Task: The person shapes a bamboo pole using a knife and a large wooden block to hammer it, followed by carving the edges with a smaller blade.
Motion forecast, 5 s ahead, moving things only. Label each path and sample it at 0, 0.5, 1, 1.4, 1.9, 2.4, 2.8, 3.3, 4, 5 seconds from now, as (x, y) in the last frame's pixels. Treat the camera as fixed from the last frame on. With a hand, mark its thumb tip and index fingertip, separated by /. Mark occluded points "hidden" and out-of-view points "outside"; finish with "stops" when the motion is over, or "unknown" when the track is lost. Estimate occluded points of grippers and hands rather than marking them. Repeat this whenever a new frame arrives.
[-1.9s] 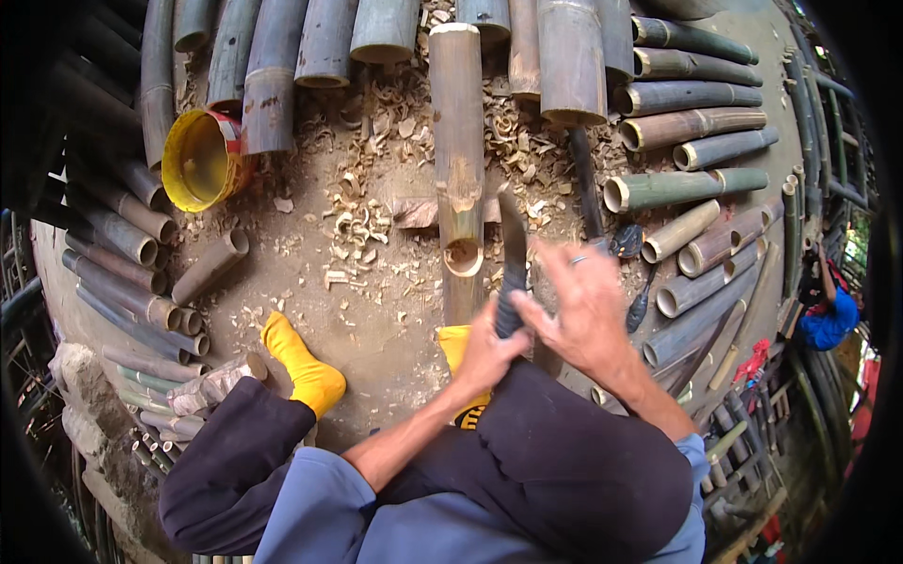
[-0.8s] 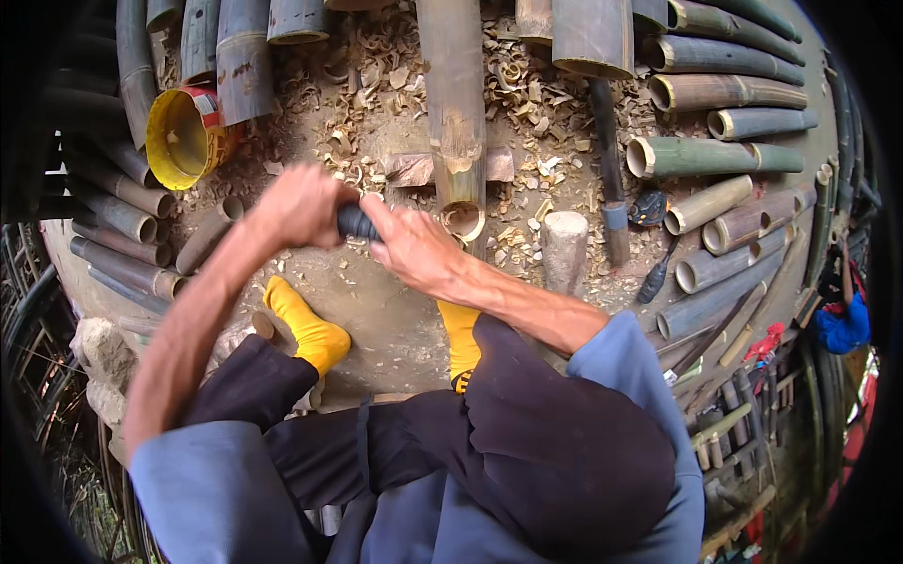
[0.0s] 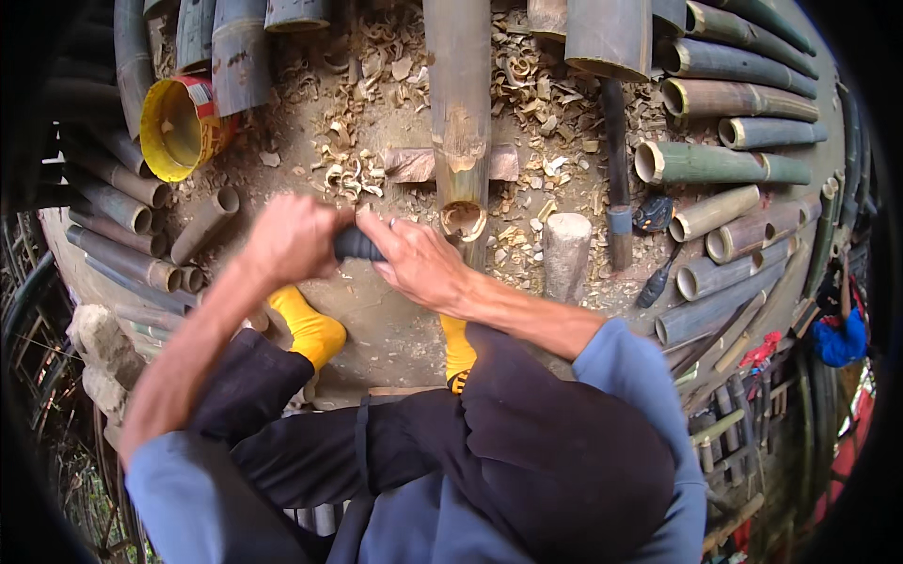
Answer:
curved knife with black wrapped handle: (374, 241) (432, 285) (425, 200) (377, 241) (400, 194) (439, 300) (388, 258) (393, 205) (520, 236) (551, 220)
left hand: (331, 247)/(339, 230) (432, 324)/(418, 306) (359, 192)/(363, 182) (349, 271)/(347, 251) (343, 182)/(343, 175) (434, 334)/(422, 309) (371, 287)/(364, 266) (341, 204)/(345, 190) (503, 356)/(487, 284) (522, 210)/(540, 206)
right hand: (379, 258)/(367, 232) (430, 300)/(441, 297) (411, 213)/(404, 183) (388, 250)/(373, 238) (398, 211)/(394, 168) (445, 304)/(433, 297) (396, 264)/(379, 254) (404, 219)/(394, 183) (507, 304)/(524, 248) (590, 212)/(554, 196)

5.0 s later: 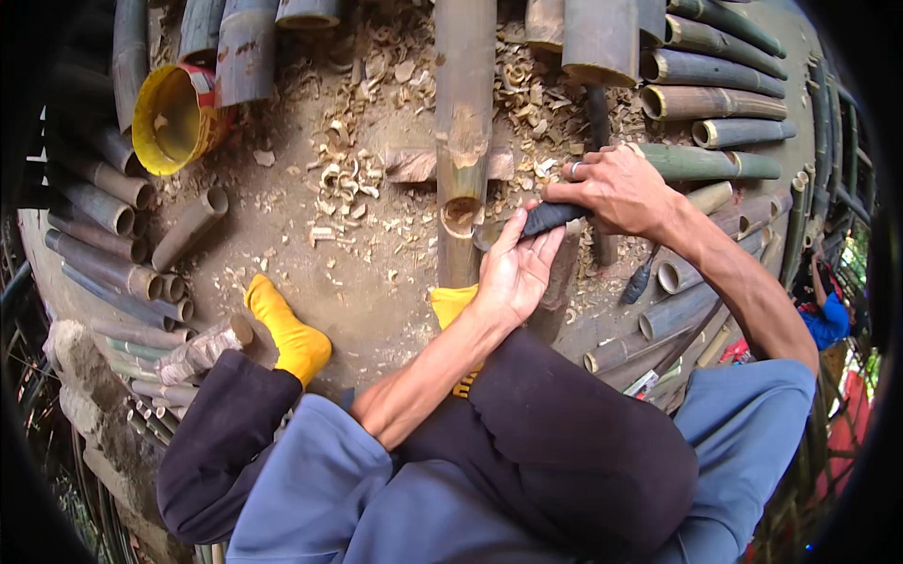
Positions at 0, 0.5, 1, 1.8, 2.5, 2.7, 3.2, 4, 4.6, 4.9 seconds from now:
curved knife with black wrapped handle: (545, 219) (483, 287) (537, 237) (486, 201) (417, 292) (452, 310) (397, 231) (404, 233) (419, 221) (469, 224)
left hand: (517, 210)/(533, 206) (481, 257)/(486, 279) (523, 220)/(537, 222) (469, 293)/(458, 243) (398, 335)/(385, 317) (452, 331)/(434, 314) (331, 244)/(336, 228) (337, 261)/(339, 230) (359, 233)/(355, 221) (473, 323)/(448, 277)
right hand: (581, 210)/(547, 195) (490, 332)/(500, 297) (560, 251)/(551, 224) (495, 275)/(521, 205) (413, 299)/(399, 290) (448, 311)/(447, 305) (386, 232)/(374, 216) (387, 236)/(366, 220) (410, 228)/(408, 206) (493, 292)/(510, 212)

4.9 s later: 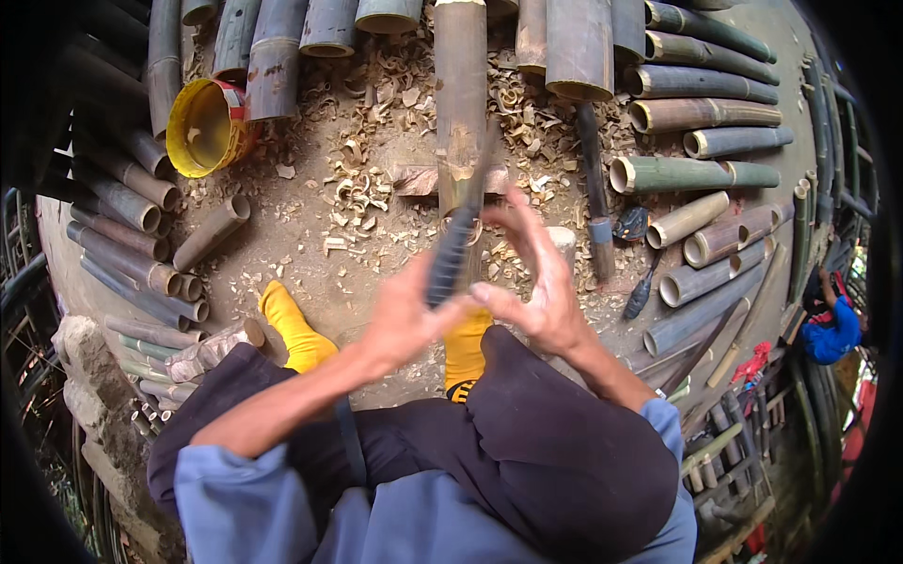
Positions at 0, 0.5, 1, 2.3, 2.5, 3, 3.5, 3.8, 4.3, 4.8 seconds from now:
curved knife with black wrapped handle: (461, 226) (537, 241) (494, 288) (702, 150) stops
short brown bamboo tube: (212, 233) (212, 233) (212, 233) (266, 177) (209, 201) stops
short pale bamboo tube: (689, 219) (689, 219) (689, 219) (689, 219) (689, 219) (707, 229) (497, 290) (495, 293) (507, 309) (465, 314)
left hand: (467, 322)/(445, 279) (511, 226)/(539, 221) (490, 263)/(495, 281) (272, 200)/(256, 163) (233, 210)/(212, 175) (348, 219)/(350, 189) (511, 235)/(514, 222) (473, 225)/(495, 221) (511, 313)/(511, 271) (496, 286)/(485, 230)
right hand: (481, 285)/(496, 212) (567, 237)/(519, 222) (493, 312)/(483, 272) (620, 227)/(626, 199) (590, 246)/(603, 225) (683, 222)/(697, 233) (502, 366)/(509, 315) (509, 368)/(523, 315) (540, 366)/(560, 313) (430, 308)/(485, 246)

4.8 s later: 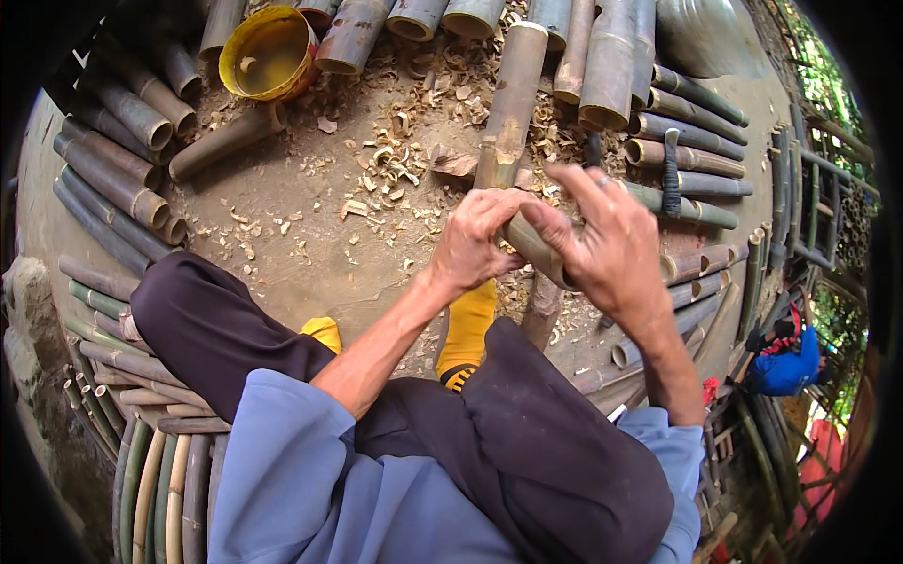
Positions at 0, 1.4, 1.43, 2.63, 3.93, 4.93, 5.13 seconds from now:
curved knife with black wrapped handle: (672, 173) hidden hidden (656, 195) (561, 219) (503, 248) (517, 252)
short pale bamboo tube: (533, 243) (528, 198) (526, 199) (516, 241) (320, 238) stops
left hand: (521, 254)/(528, 198) (481, 219)/(511, 173) (479, 218)/(510, 174) (549, 274)/(541, 196) (522, 248)/(521, 230) (485, 229)/(488, 250) (508, 239)/(511, 260)
right hand: (534, 211)/(566, 182) (612, 158)/(603, 150) (604, 161)/(596, 155) (637, 205)/(646, 203) (545, 255)/(537, 195) (486, 263)/(481, 245) (522, 284)/(518, 246)

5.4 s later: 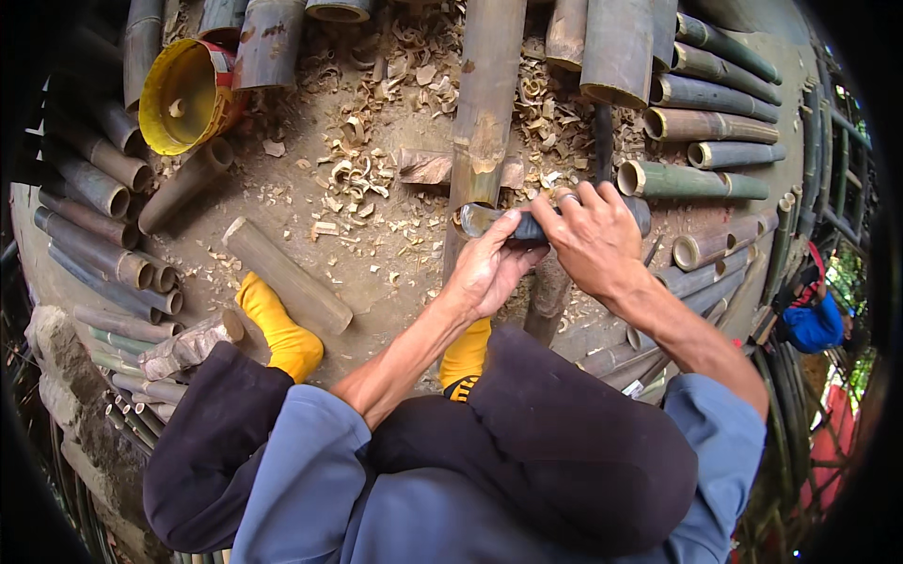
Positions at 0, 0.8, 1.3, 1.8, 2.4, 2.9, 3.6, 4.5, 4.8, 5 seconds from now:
curved knife with black wrapped handle: (543, 226) (502, 227) (384, 245) (451, 317) (403, 221) (397, 239) (717, 149) (707, 160) stops
short pale bamboo tube: (288, 275) (288, 275) (288, 275) (288, 275) (288, 275) (288, 275) (288, 275) (442, 216) (464, 234) (460, 213)
left hand: (509, 211)/(535, 206) (471, 302)/(458, 266) (345, 275)/(352, 240) (454, 349)/(430, 307) (366, 219)/(373, 205) (371, 260)/(363, 245) (297, 240)/(246, 242) (443, 162)/(458, 149) (459, 134)/(484, 132) (464, 123)/(473, 126)
right hand: (557, 222)/(553, 206) (504, 296)/(519, 227) (398, 267)/(383, 233) (454, 314)/(445, 307) (419, 223)/(415, 202) (416, 248)/(409, 215) (698, 153)/(712, 154) (450, 337)/(459, 285) (483, 358)/(452, 317) (471, 335)/(465, 283)

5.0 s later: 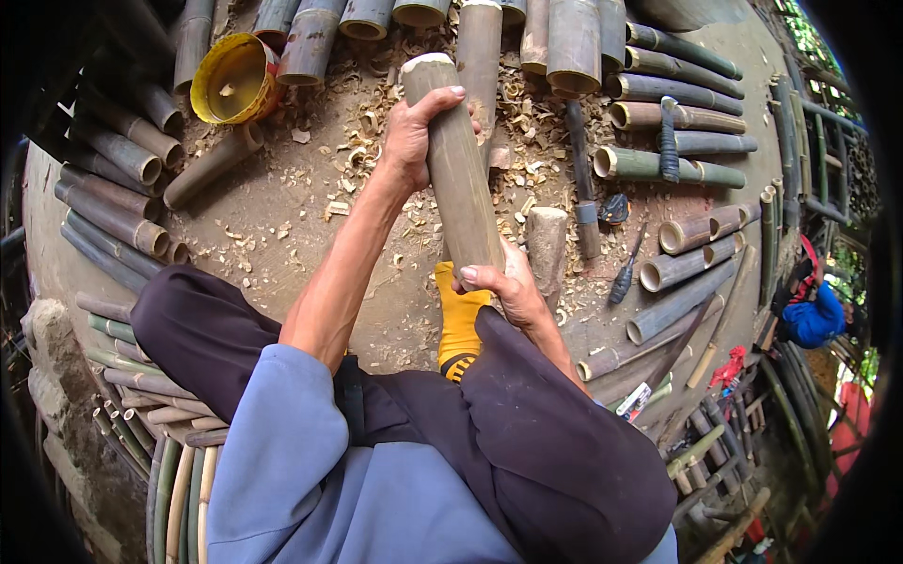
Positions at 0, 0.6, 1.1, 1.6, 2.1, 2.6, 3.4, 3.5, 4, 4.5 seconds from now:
short pale bamboo tube: (454, 172) (524, 202) (489, 202) (521, 208) (491, 220) (452, 236) (372, 168) stops
thin chisel with black handle: (628, 268) (628, 268) (628, 268) (628, 268) (628, 268) (628, 268) (633, 275) (627, 285) (513, 146) (527, 151)
wooden log mallet: (546, 258) (546, 258) (546, 258) (546, 258) (546, 258) (546, 258) (546, 258) (546, 258) (538, 262) (535, 296)
left hand: (455, 91)/(462, 103) (558, 231)/(552, 171) (551, 242)/(545, 189) (568, 242)/(574, 195) (524, 242)/(529, 199) (512, 264)/(518, 208) (397, 207)/(376, 148) (456, 245)/(481, 195) (515, 173)/(523, 138) (528, 176)/(532, 141)
right hand: (469, 273)/(461, 243) (484, 199)/(491, 171) (505, 181)/(495, 123) (552, 176)/(546, 135) (483, 205)/(493, 206) (487, 237)/(498, 224) (618, 276)/(632, 277) (611, 285)/(628, 284) (519, 288)/(565, 261) (520, 311)/(538, 288)

